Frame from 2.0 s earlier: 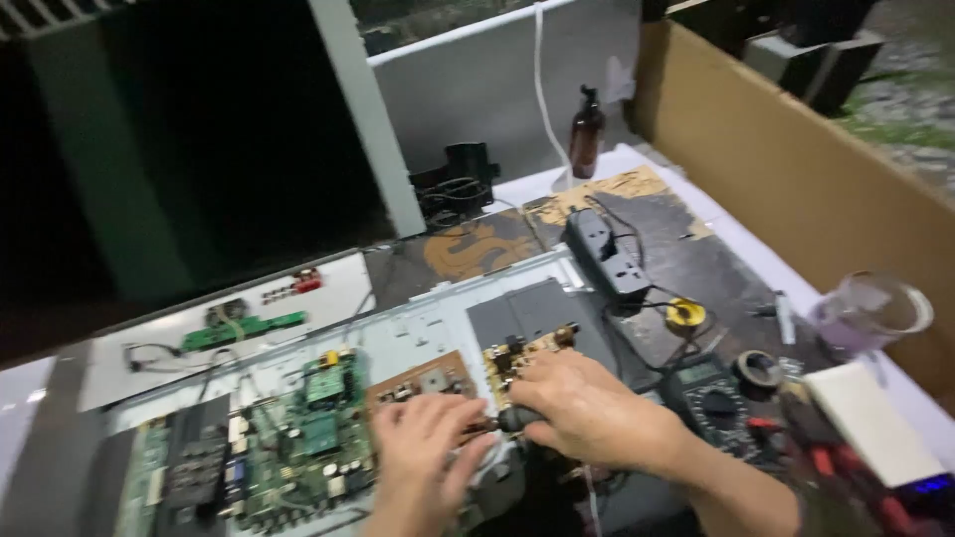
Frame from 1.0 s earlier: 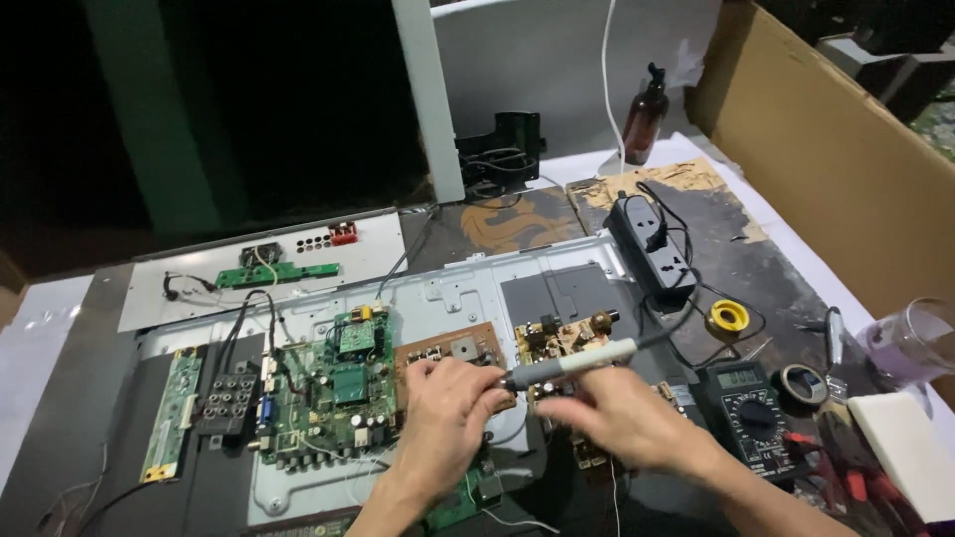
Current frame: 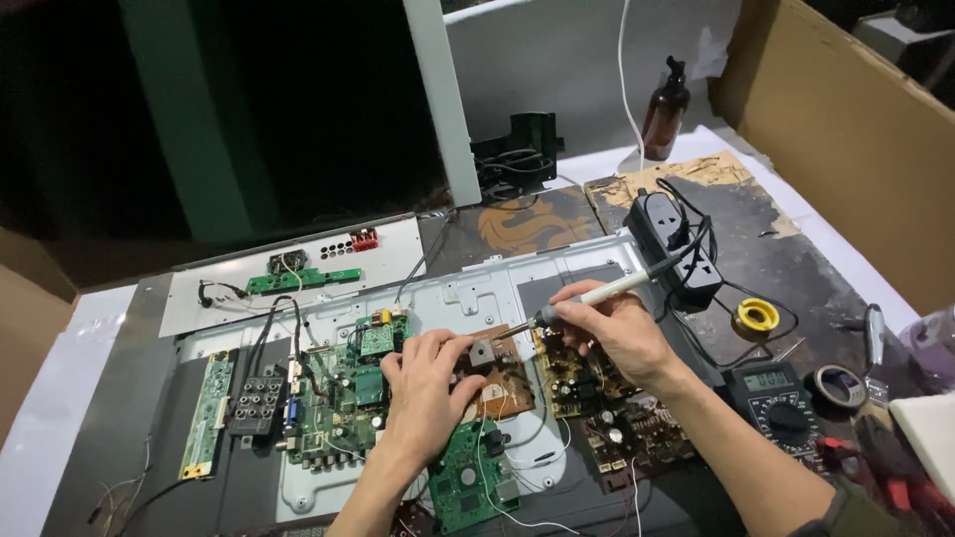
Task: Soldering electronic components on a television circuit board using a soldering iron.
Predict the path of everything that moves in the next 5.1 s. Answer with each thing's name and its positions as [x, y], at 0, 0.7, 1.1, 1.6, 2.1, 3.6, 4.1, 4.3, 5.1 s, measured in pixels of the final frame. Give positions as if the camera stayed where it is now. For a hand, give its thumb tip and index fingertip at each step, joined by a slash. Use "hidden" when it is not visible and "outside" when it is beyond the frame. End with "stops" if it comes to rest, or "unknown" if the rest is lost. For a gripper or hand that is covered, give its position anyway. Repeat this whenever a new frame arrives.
white and grey soldering iron: [588, 298] [597, 303] [592, 307] [575, 326] [575, 324] [590, 350] [595, 344] [588, 345] [565, 366]
left hand: [482, 380]/[473, 343] [480, 385]/[472, 342] [466, 404]/[454, 346] [462, 400]/[453, 344] [459, 403]/[445, 352] [446, 403]/[438, 358] [452, 399]/[441, 354] [447, 398]/[439, 357] [446, 410]/[437, 356]
right hand: [560, 308]/[553, 310] [565, 313]/[557, 309] [568, 314]/[556, 313] [554, 332]/[536, 326] [557, 330]/[539, 326] [566, 346]/[553, 343] [575, 339]/[566, 338] [570, 340]/[560, 343] [545, 365]/[535, 370]

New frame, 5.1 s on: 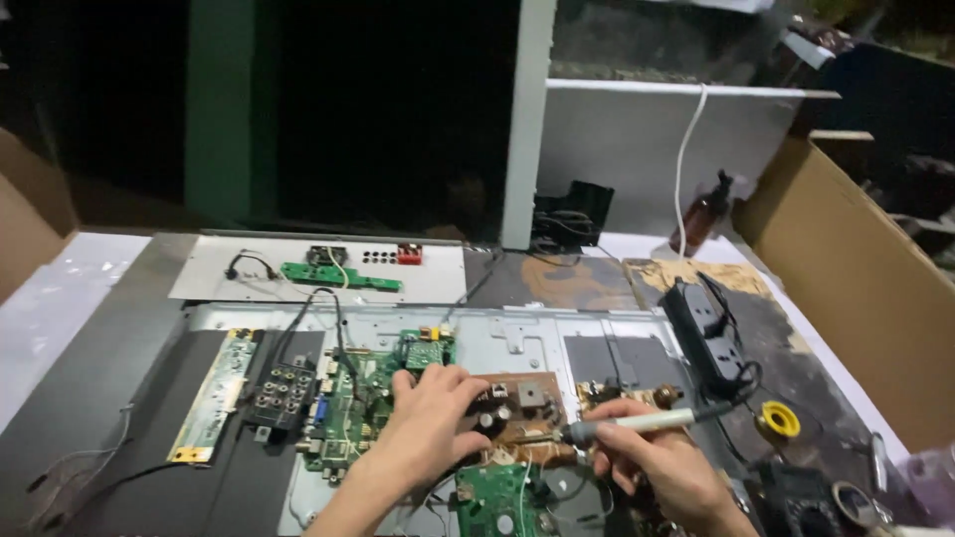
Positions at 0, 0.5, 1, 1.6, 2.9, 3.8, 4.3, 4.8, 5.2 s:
white and grey soldering iron: [622, 427] [619, 422] [623, 420] [637, 409] [643, 414] [635, 418] [637, 413] [636, 407] [626, 434]
left hand: [491, 447]/[486, 388] [487, 439]/[486, 385] [492, 440]/[490, 382] [475, 418]/[474, 360] [335, 422]/[324, 464] [494, 445]/[492, 410] [489, 436]/[493, 412] [485, 433]/[488, 406] [582, 499]/[586, 417]
right hand: [603, 421]/[587, 424] [601, 417]/[584, 422] [601, 420]/[586, 419] [618, 403]/[599, 402] [625, 408]/[605, 405] [614, 413]/[596, 409] [616, 411]/[599, 404] [610, 408]/[598, 402] [602, 437]/[583, 428]

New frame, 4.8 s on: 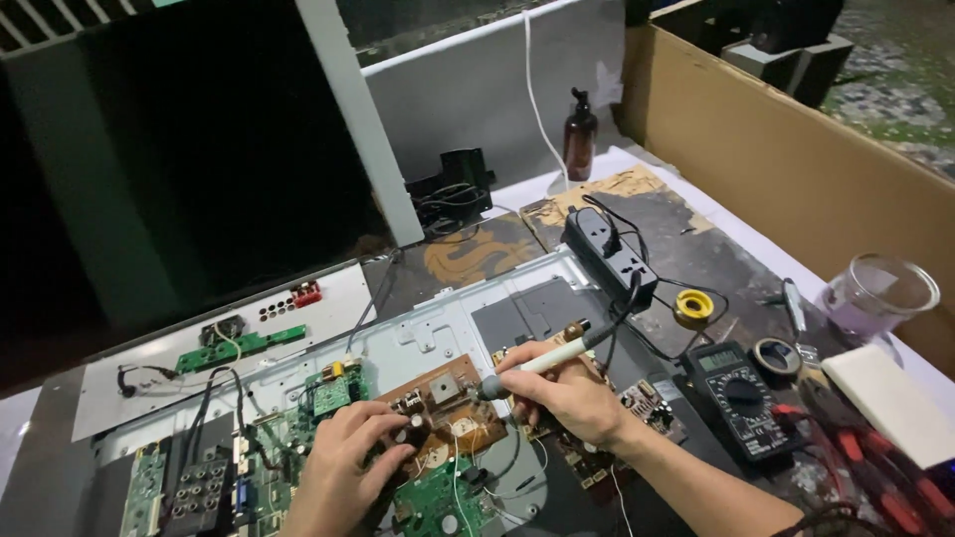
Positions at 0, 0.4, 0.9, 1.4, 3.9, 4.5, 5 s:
white and grey soldering iron: [530, 368] [514, 405] [507, 400] [515, 389] [490, 298] [510, 334] [525, 344]
left hand: [411, 449]/[405, 422] [503, 479]/[481, 401] unknown
right hand: [504, 380]/[495, 379] [489, 419]/[475, 416] [485, 414]/[477, 420] [494, 401]/[486, 406] [468, 298]/[469, 327] [492, 344]/[484, 357] [507, 351]/[494, 354]

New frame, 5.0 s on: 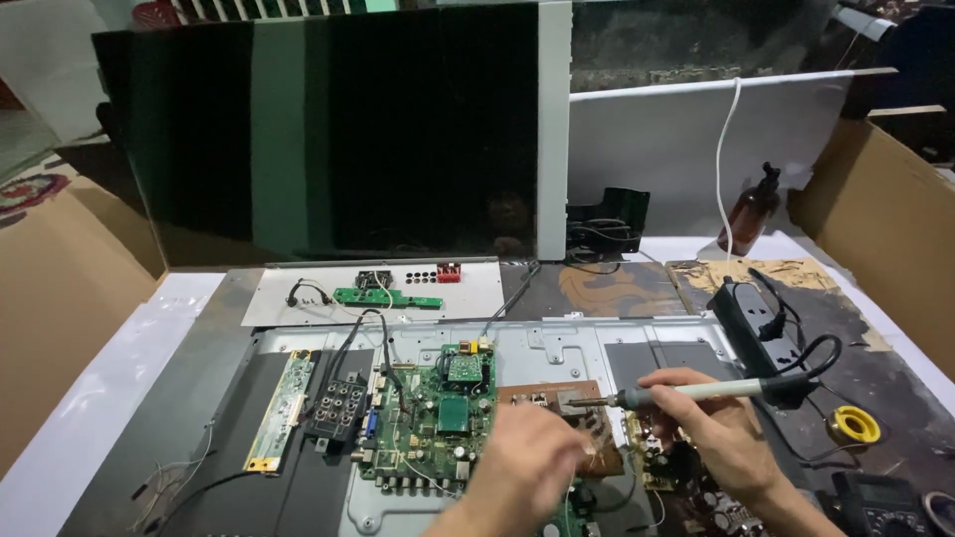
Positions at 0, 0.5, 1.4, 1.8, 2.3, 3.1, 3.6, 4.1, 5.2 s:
white and grey soldering iron: [679, 392] [699, 400] [667, 416] [651, 416] [665, 414] stops
left hand: [586, 449]/[590, 442] [529, 412]/[525, 401] [526, 419]/[518, 418] [536, 469]/[518, 465] [530, 478]/[516, 469] [540, 486]/[527, 474] [587, 514]/[582, 492] [596, 504]/[599, 483] [601, 526]/[585, 526]
right hand: [658, 391]/[640, 390] [678, 395]/[660, 394] [642, 420]/[625, 425] [623, 427]/[608, 423] [639, 422]/[622, 421] [640, 420]/[625, 420] [641, 416]/[626, 417] stops

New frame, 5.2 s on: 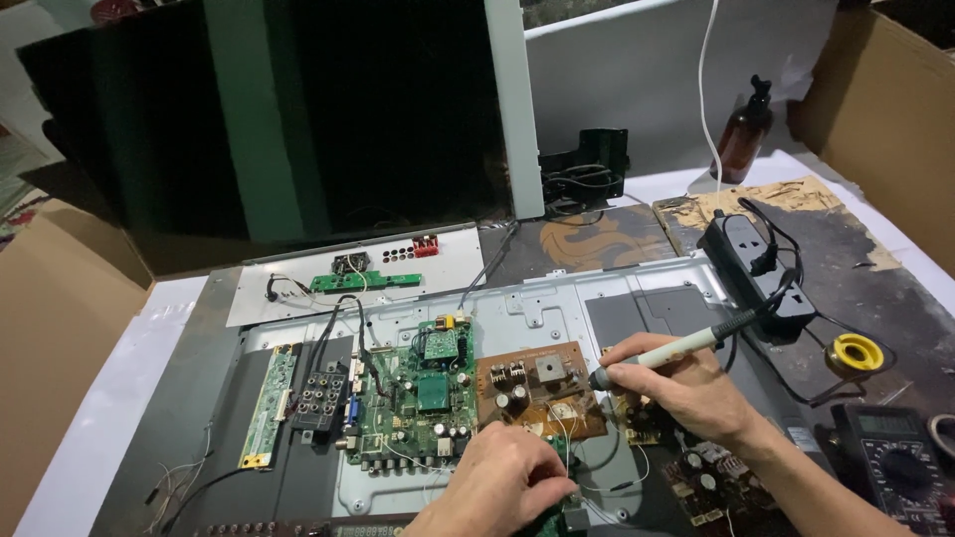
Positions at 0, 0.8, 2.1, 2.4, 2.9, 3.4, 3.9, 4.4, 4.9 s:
white and grey soldering iron: [640, 362] [714, 315] [743, 292] stops
left hand: [578, 488]/[563, 489] [574, 455]/[565, 429] [648, 453]/[628, 414] [693, 459]/[673, 403] [732, 446]/[714, 401] [743, 463]/[737, 421] [743, 528]/[747, 477] [654, 387]/[653, 369] [686, 423]/[671, 400]
right hand: [613, 373]/[599, 371] [676, 315]/[676, 337] [713, 287]/[714, 311] stops

